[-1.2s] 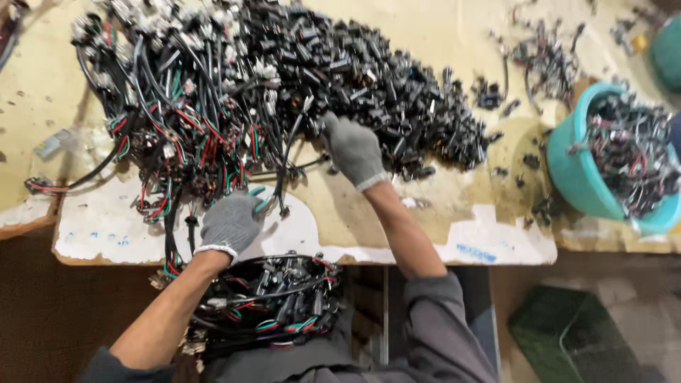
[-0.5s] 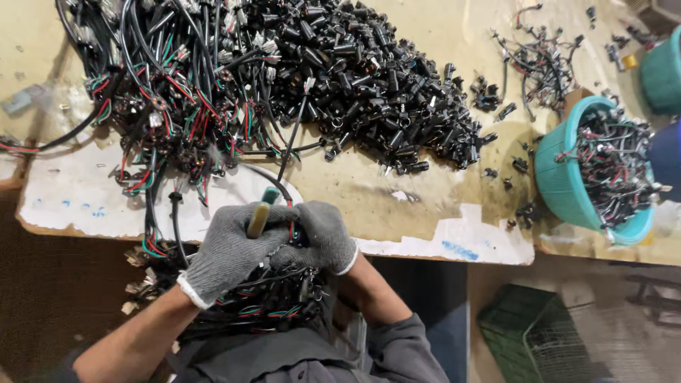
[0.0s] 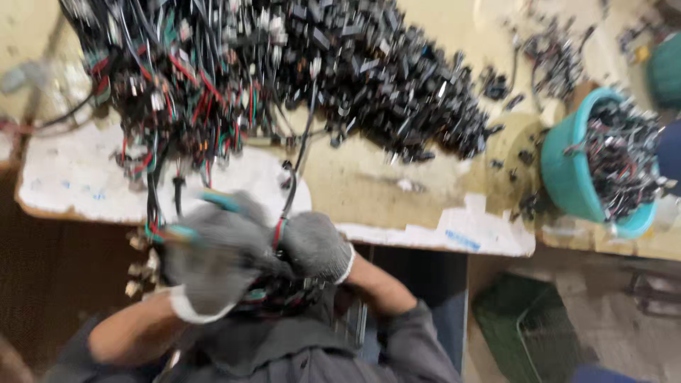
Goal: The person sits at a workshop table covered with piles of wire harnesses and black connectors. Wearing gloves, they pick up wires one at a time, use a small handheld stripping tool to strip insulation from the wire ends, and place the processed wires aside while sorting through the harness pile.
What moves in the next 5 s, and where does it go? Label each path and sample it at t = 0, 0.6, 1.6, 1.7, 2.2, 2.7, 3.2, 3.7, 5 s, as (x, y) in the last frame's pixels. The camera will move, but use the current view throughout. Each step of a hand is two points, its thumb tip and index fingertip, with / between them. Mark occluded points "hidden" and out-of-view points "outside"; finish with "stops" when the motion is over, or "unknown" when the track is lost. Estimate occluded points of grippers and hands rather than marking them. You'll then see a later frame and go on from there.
teal-handled stripping tool: (200, 218) (308, 186) (270, 186) (269, 188) (259, 174) (284, 217) (259, 245) (269, 105) (275, 74)
black wire harness: (301, 154) (287, 266) hidden hidden hidden hidden hidden hidden hidden
black wire harness: hidden (317, 140) (302, 147) (301, 153) (306, 167) (292, 179) (274, 193) (248, 244) (259, 237)
black cylindrical connector: hidden hidden (352, 143) (363, 143) (315, 221) (314, 247) hidden hidden hidden
bunch of wire harnesses: hidden hidden hidden hidden hidden hidden hidden (254, 93) (252, 58)
left hand: (263, 260)/(266, 250) (306, 189)/(298, 186) (266, 194)/(278, 188) (268, 197)/(273, 193) (280, 202)/(286, 183) (302, 233)/(304, 215) (285, 267)/(282, 264) (301, 126)/(263, 120) (269, 65)/(261, 70)
right hand: (275, 257)/(280, 241) (309, 246)/(300, 227) (339, 139)/(352, 125) (354, 141)/(359, 129) (308, 227)/(314, 222) (298, 270)/(303, 220) (280, 277)/(288, 256) (277, 293)/(280, 248) (299, 319)/(298, 287)

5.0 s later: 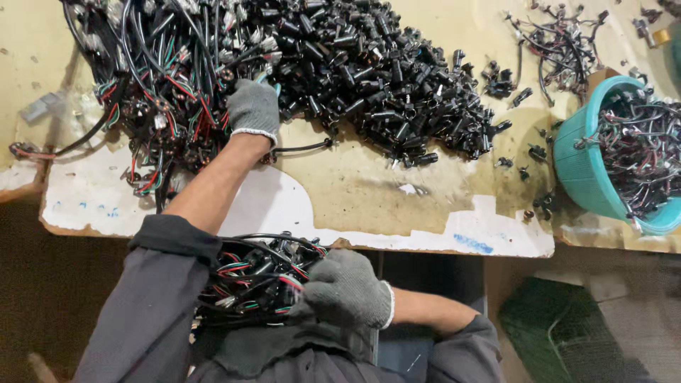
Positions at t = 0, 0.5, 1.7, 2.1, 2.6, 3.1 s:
teal-handled stripping tool: (272, 88) (259, 97) (254, 163) (262, 194) (245, 181) (251, 170)
bunch of wire harnesses: (249, 74) (259, 154) (274, 136) stops
handful of black connectors: hidden hidden (395, 100) (361, 144) (341, 148) (336, 136)
left hand: (266, 80)/(259, 86) (262, 114)/(252, 106) (271, 162)/(256, 156) (266, 203)/(260, 198) (262, 186)/(253, 186) (268, 190)/(245, 178)
right hand: (302, 327)/(301, 295) (305, 225)/(298, 196) (366, 78)/(387, 52) (348, 148)/(361, 115) (311, 143)/(312, 137) (296, 131)/(309, 123)

